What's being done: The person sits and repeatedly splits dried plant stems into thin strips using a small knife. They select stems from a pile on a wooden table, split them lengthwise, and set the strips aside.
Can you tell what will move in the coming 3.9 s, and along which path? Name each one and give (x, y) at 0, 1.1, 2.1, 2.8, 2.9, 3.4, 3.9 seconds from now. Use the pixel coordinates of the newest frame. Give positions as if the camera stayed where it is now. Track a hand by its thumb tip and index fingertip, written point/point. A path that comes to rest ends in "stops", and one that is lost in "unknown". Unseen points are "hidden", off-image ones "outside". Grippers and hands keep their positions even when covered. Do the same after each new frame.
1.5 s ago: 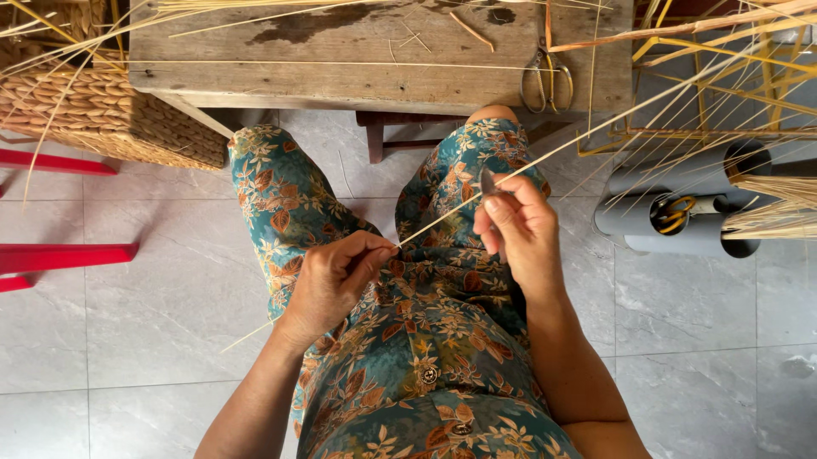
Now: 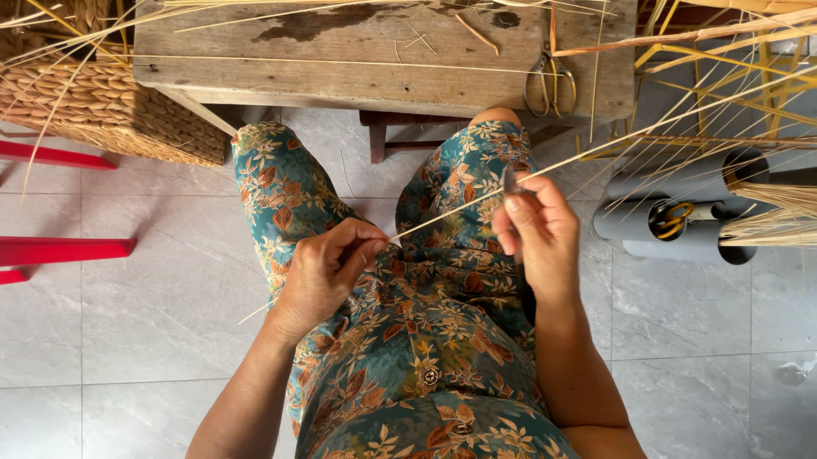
small black-handled knife: (516, 223) (452, 226) (536, 205) (405, 253) (402, 248) (479, 219) (428, 231)
thin pale plant strip: (523, 180) (528, 165) (505, 187) (512, 183) (519, 188) (471, 190) (496, 177)
left hand: (377, 247)/(380, 242) (393, 234)/(397, 228) (372, 252)/(375, 242) (370, 250)/(370, 239) (369, 250)/(370, 239) (367, 252)/(371, 241) (387, 242)/(397, 235)
right hand: (512, 198)/(508, 183) (449, 223)/(442, 203) (540, 189)/(538, 162) (403, 250)/(401, 227) (408, 244)/(402, 225) (475, 204)/(464, 187) (423, 225)/(415, 206)

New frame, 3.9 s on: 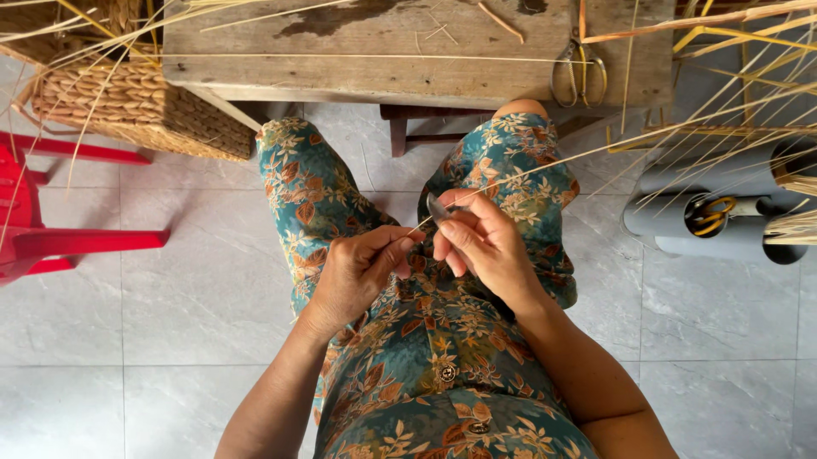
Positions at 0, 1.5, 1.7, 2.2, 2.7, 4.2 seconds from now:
small black-handled knife: (452, 229) (506, 247) (523, 241) (473, 219) (533, 236) (468, 240)
thin pale plant strip: (523, 175) (438, 217) (429, 227) (390, 247) (360, 267) (404, 244)
left hand: (410, 241)/(420, 233) (368, 258)/(377, 257) (366, 265)/(375, 258) (402, 248)/(413, 243) (387, 259)/(397, 253) (421, 244)/(429, 237)
right hand: (447, 224)/(438, 204) (499, 196)/(494, 184) (523, 185)/(523, 174) (468, 208)/(462, 199) (532, 182)/(529, 172) (459, 220)/(448, 205)

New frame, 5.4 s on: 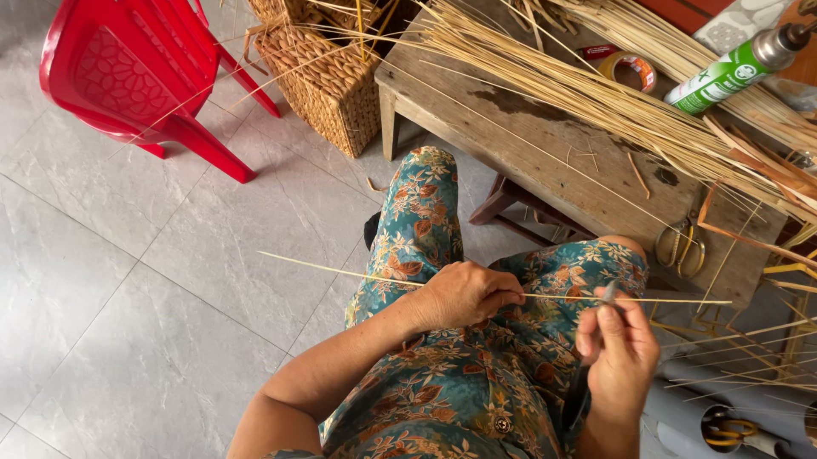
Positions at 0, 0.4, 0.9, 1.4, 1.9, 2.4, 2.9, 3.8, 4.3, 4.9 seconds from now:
small black-handled knife: (588, 357) (651, 372) (581, 320) (645, 311) (669, 301) (645, 243) (627, 234) (641, 244) (622, 246) (623, 238)
thin pale plant strip: (492, 292) (455, 285) (479, 274) (514, 240) (572, 190) (558, 130) (547, 134) (559, 135) (555, 144) (552, 134)
left hand: (518, 297)/(520, 297) (498, 294)/(499, 291) (501, 277)/(511, 271) (460, 241)/(460, 239) (465, 149)/(467, 134) (500, 150)/(509, 138) (503, 149)/(508, 142) (510, 131)/(519, 116) (512, 91)/(515, 83) (521, 77)/(516, 75)
right hand: (607, 309)/(601, 293) (711, 320)/(708, 310) (603, 271)/(592, 252) (693, 263)/(682, 267) (744, 257)/(734, 264) (704, 196)/(694, 198) (682, 186)/(670, 189) (671, 191)/(661, 197) (646, 189)/(632, 199) (643, 182)/(626, 188)

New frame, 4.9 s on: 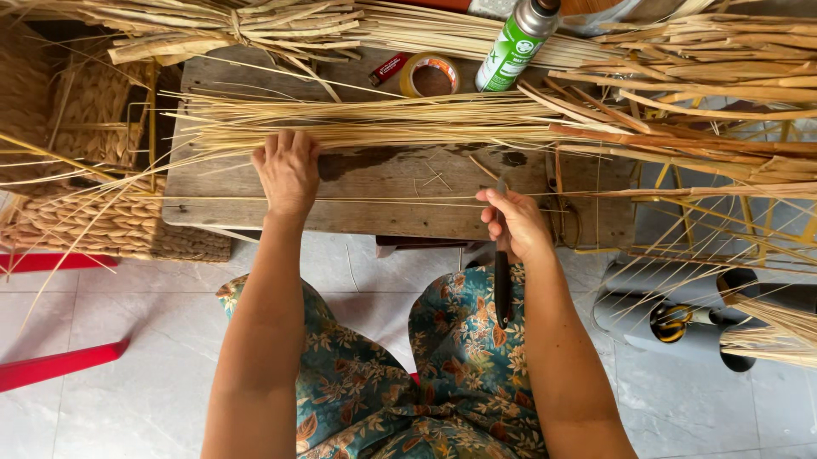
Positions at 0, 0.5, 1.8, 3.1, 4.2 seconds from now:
small black-handled knife: (502, 252) (507, 251) (497, 411) (482, 447) (560, 430)
thin pale plant strip: hidden (347, 149) (452, 270) (496, 336) (514, 393)
left hand: (316, 147)/(310, 147) (197, 152)/(187, 156) (321, 448)/(329, 431) (419, 430)/(423, 415) (436, 443)/(446, 429)
right hand: (490, 191)/(480, 199) (509, 182)/(491, 187) (487, 395)/(460, 325) (473, 436)/(451, 391) (558, 393)/(552, 359)

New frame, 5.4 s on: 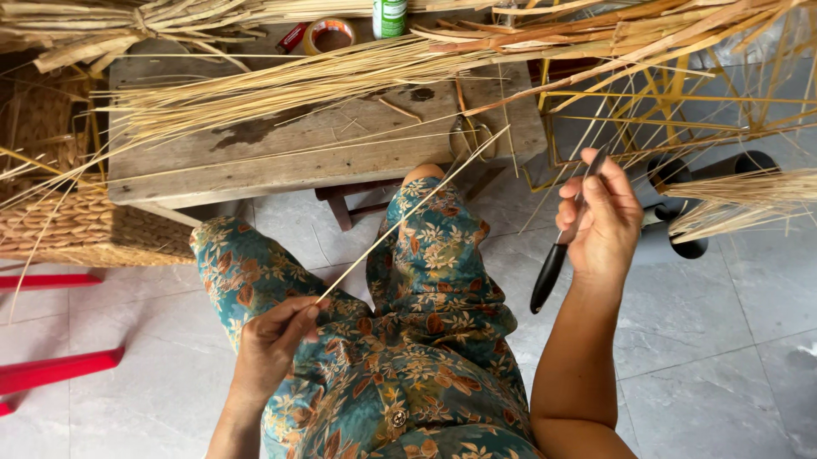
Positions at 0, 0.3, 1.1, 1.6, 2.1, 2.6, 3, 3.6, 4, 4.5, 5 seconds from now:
small black-handled knife: (567, 235) (466, 261) (473, 253) (438, 267) (493, 230) (541, 243) (576, 278) (433, 294) (440, 259) (493, 246) (464, 260)
thin pale plant strip: (377, 245) (398, 223) (388, 240) (401, 239) (412, 248) (368, 230) (331, 258) (354, 244) (372, 245) (447, 216) (403, 230)
left hand: (314, 312)/(323, 301) (351, 297)/(356, 286) (355, 285)/(366, 281) (374, 282)/(377, 276) (373, 298)/(377, 291) (337, 282)/(352, 275) (312, 286)/(316, 275) (322, 287)/(324, 278) (299, 301)/(298, 285) (176, 337)/(152, 324) outside
right hand: (590, 177)/(589, 156) (450, 228)/(440, 206) (444, 223)/(436, 226) (400, 251)/(396, 253) (488, 181)/(480, 154) (523, 200)/(519, 205) (567, 225)/(572, 220) (419, 269)/(400, 258) (432, 225)/(418, 208) (503, 197)/(496, 189) (468, 209)/(460, 202)

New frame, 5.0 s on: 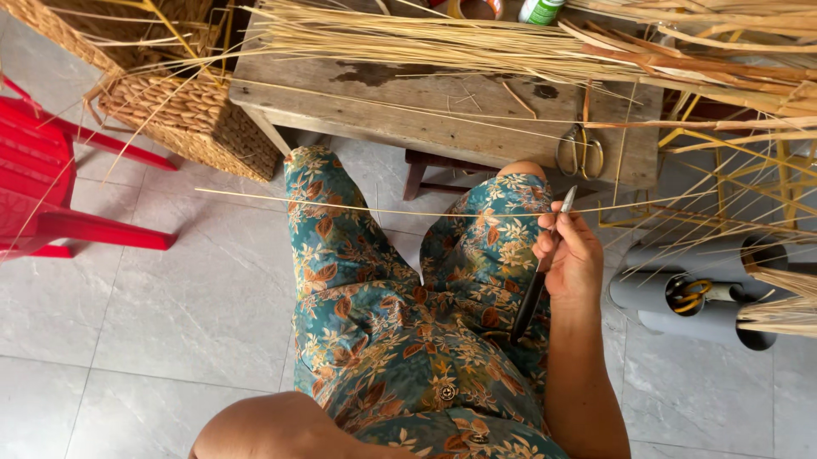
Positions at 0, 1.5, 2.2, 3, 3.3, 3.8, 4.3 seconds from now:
small black-handled knife: (543, 265) (496, 259) (586, 257) (561, 250) (566, 244) (574, 243) (608, 258)
thin pale plant strip: (492, 215) (461, 248) (408, 265) (391, 261) (382, 264) (355, 265) (366, 255)
left hand: (452, 457)/(458, 400) (454, 260)/(463, 244) (394, 276)/(405, 271) (384, 270)/(394, 258) (378, 273)/(391, 260) (360, 275)/(378, 254) (348, 267)/(367, 250)
right hand: (566, 217)/(560, 208) (494, 239)/(480, 228) (603, 213)/(597, 201) (549, 230)/(592, 173) (557, 236)/(565, 187) (562, 240)/(555, 212) (606, 237)/(615, 195)

